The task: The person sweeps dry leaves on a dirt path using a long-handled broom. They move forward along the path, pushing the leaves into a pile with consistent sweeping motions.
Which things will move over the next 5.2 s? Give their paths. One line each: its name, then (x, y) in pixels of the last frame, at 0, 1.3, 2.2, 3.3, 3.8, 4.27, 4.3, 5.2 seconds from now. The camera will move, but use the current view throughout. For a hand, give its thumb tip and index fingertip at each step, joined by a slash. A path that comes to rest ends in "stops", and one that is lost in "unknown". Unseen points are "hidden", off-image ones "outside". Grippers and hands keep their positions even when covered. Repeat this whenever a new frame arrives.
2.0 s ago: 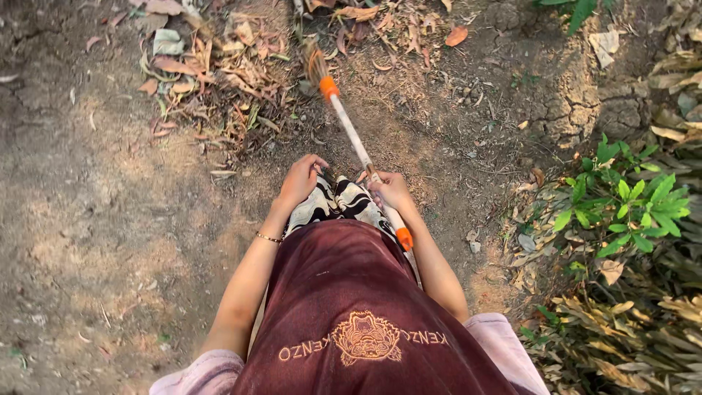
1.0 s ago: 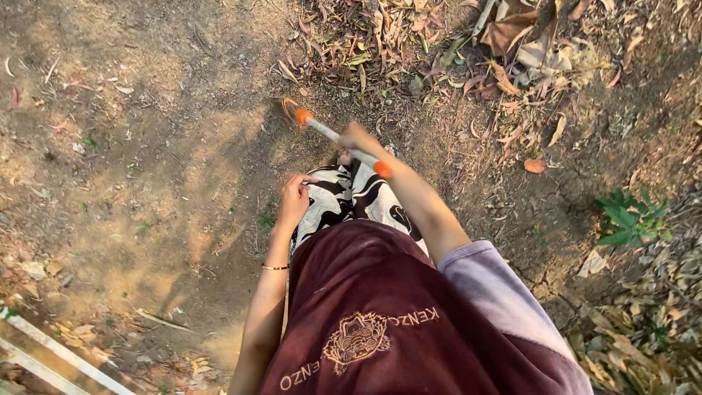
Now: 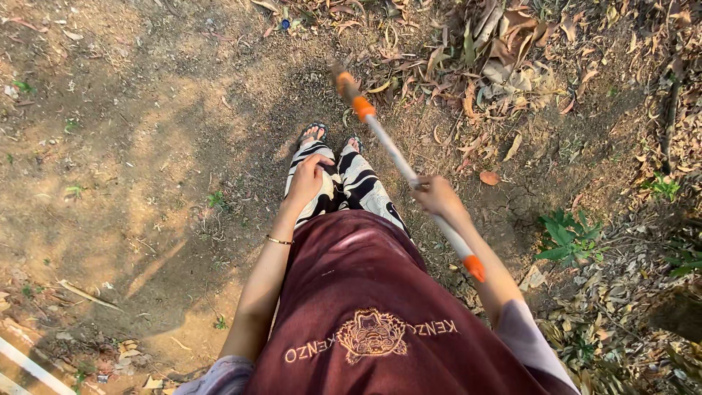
broom with white and orange handle: (397, 160) (363, 189) (503, 160) (458, 128) (254, 87) (365, 33) (374, 31) outside
pile of dry leaves: (472, 55) (472, 55) (472, 55) (472, 55) (472, 55) outside outside outside
left hand: (317, 169)/(329, 162) (321, 216)/(331, 211) (380, 199)/(389, 191) (358, 173)/(366, 164) (259, 136)/(267, 126) (227, 103)/(233, 94) (227, 100)/(234, 91) (232, 28)/(242, 19)
right hand: (412, 194)/(414, 186) (383, 210)/(385, 202) (515, 193)/(515, 181) (478, 155)/(478, 146) (277, 101)/(281, 98) (376, 62)/(381, 63) (383, 60)/(389, 61) outside

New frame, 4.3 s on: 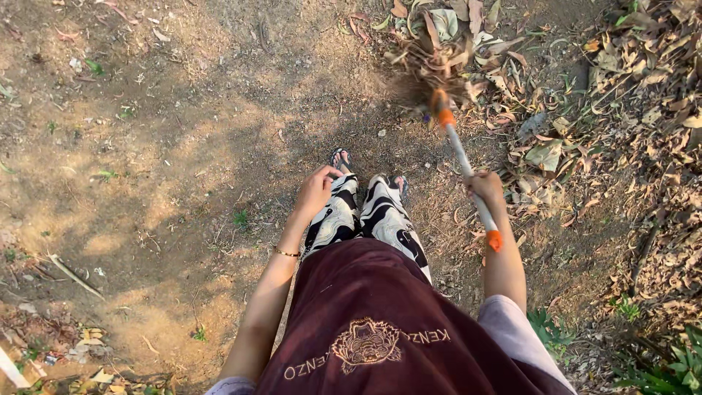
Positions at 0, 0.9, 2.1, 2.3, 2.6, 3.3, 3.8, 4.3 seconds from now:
broom with white and orange handle: (460, 154) (379, 70) (402, 104) (415, 107) (520, 139) (344, 57) (475, 64) (482, 63)
pile of dry leaves: (483, 82) (597, 79) (597, 79) (597, 79) (594, 73) (555, 63) (579, 33) (610, 26)
left hand: (329, 179)/(338, 174) (359, 130)/(369, 127) (391, 91)/(404, 95) (372, 85)/(387, 86) (363, 86)/(379, 86) (311, 56)/(326, 55) (330, 31)/(347, 28) (384, 19)/(398, 18)
right hand: (461, 179)/(464, 179) (393, 101)/(393, 104) (408, 141)/(407, 141) (419, 134)/(420, 134) (502, 152)/(507, 159) (354, 90)/(358, 94) (470, 86)/(470, 91) (487, 96)/(488, 98)

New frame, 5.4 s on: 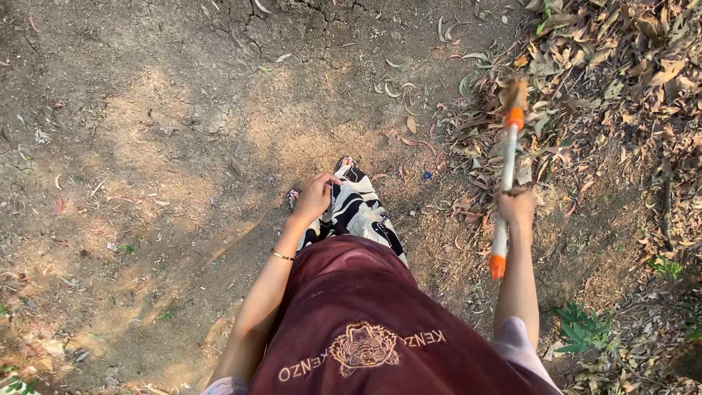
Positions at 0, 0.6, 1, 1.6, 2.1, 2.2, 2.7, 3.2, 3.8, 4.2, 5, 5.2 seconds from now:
broom with white and orange handle: (509, 165) (296, 134) (408, 121) (348, 154) (413, 139) (436, 137) (349, 129) (302, 73) (549, 77) (471, 69) (606, 91) (587, 108)
pile of dry leaves: (516, 132) (512, 129) (512, 129) (512, 129) (512, 129) (512, 129) (512, 129) (512, 129) (548, 102) (530, 123) stops
left hand: (326, 186)/(336, 183) (304, 193)/(315, 186) (287, 161)/(300, 157) (293, 134)/(309, 135) (272, 117)/(286, 118) (269, 118)/(285, 118) (341, 198)/(365, 177) (356, 126)/(362, 115) (543, 154)/(538, 143) (526, 113)/(545, 99) (601, 131)/(615, 110) (612, 126)/(597, 119)
right hand: (495, 196)/(497, 195) (312, 156)/(314, 154) (405, 141)/(405, 140) (353, 191)/(353, 187) (406, 159)/(407, 159) (424, 156)/(430, 157) (354, 152)/(349, 158) (301, 85)/(309, 95) (514, 108)/(512, 111) (462, 104)/(456, 99) (558, 108)/(549, 109) (562, 126)/(552, 118)

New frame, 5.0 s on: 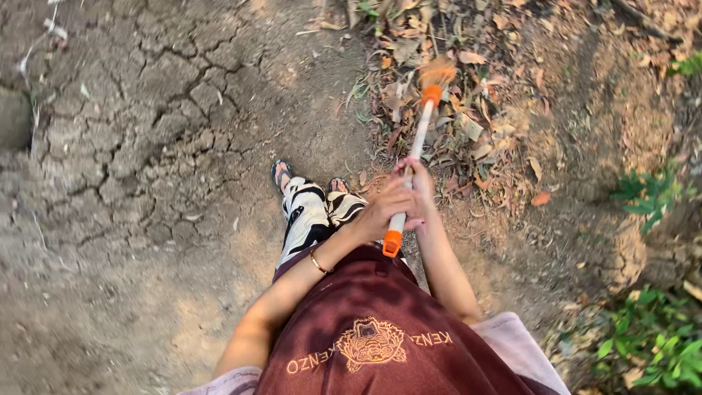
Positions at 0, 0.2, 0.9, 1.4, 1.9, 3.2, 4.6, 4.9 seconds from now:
broom with white and orange handle: (417, 148) (412, 178) (373, 179) (420, 109) (392, 259) (418, 171) (422, 39) (398, 79)
pile of dry leaves: (433, 99) (433, 99) (433, 99) (422, 16) (421, 28) (421, 28) outside outside
left hand: (420, 221)/(414, 204) (425, 209)/(413, 209) (364, 178)/(362, 175) (404, 127)/(397, 123) (390, 254)/(387, 250) (414, 166)/(404, 161) (408, 71)/(405, 60) (408, 64)/(398, 52)
right hand: (410, 156)/(405, 161) (416, 183)/(405, 182) (371, 160)/(367, 162) (396, 93)/(392, 99) (393, 240)/(390, 242) (398, 156)/(400, 156) (391, 42)/(388, 51) (372, 74)/(372, 79)

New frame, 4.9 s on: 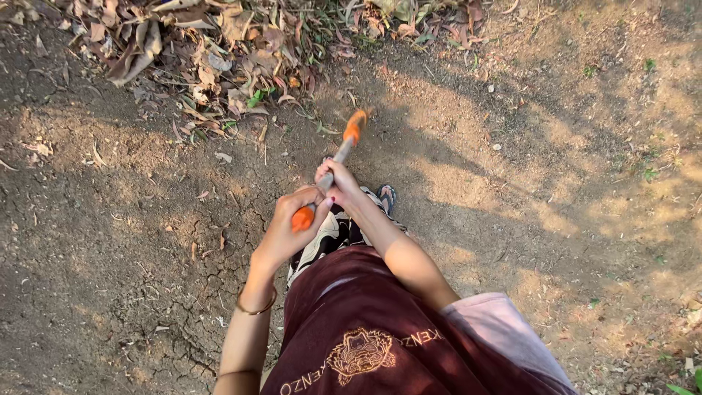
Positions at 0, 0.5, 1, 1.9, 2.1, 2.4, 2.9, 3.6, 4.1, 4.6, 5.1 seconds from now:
broom with white and orange handle: (335, 165) (316, 119) (480, 113) outside outside (501, 24) (479, 15) (489, 36) (408, 21) (471, 55) (405, 61)
pile of dry leaves: (230, 49) (230, 49) (230, 49) outside outside outside outside outside outside outside outside
left hand: (331, 203)/(319, 210) (355, 193)/(342, 198) (507, 152)/(492, 157) (497, 12)/(492, 16) (503, 12)/(497, 16) (574, 50)/(566, 52) (494, 39)/(490, 45) (505, 62)/(496, 65) (455, 59)/(444, 64) (498, 90)/(486, 94) (459, 99)/(451, 103)
right hand: (320, 160)/(324, 161) (307, 124)/(314, 129) (453, 116)/(457, 122) (390, 31)/(393, 31) (367, 45)/(372, 46) (459, 67)/(468, 69) (449, 44)/(452, 43) (449, 63)/(452, 62) (376, 53)/(384, 56) (427, 77)/(433, 81) (369, 78)/(372, 81)

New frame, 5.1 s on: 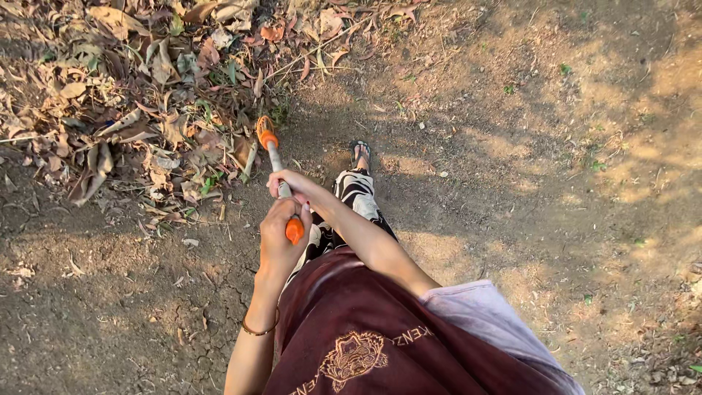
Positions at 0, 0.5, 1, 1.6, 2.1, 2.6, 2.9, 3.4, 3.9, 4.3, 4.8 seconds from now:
broom with white and orange handle: (278, 170) (424, 78) outside outside outside outside outside outside outside outside (406, 11)
pile of dry leaves: (154, 110) (175, 93) (175, 93) (175, 93) (175, 93) (175, 93) (175, 93) outside outside outside outside
left hand: (308, 209)/(300, 215) (441, 106)/(434, 114) outside outside outside outside outside outside outside outside (461, 21)/(448, 25)
right hand: (266, 177)/(270, 178) (403, 98)/(406, 104) outside (366, 13)/(371, 13) outside outside outside (358, 24)/(365, 27) (428, 13)/(431, 13) (341, 46)/(345, 45) (389, 62)/(397, 62)

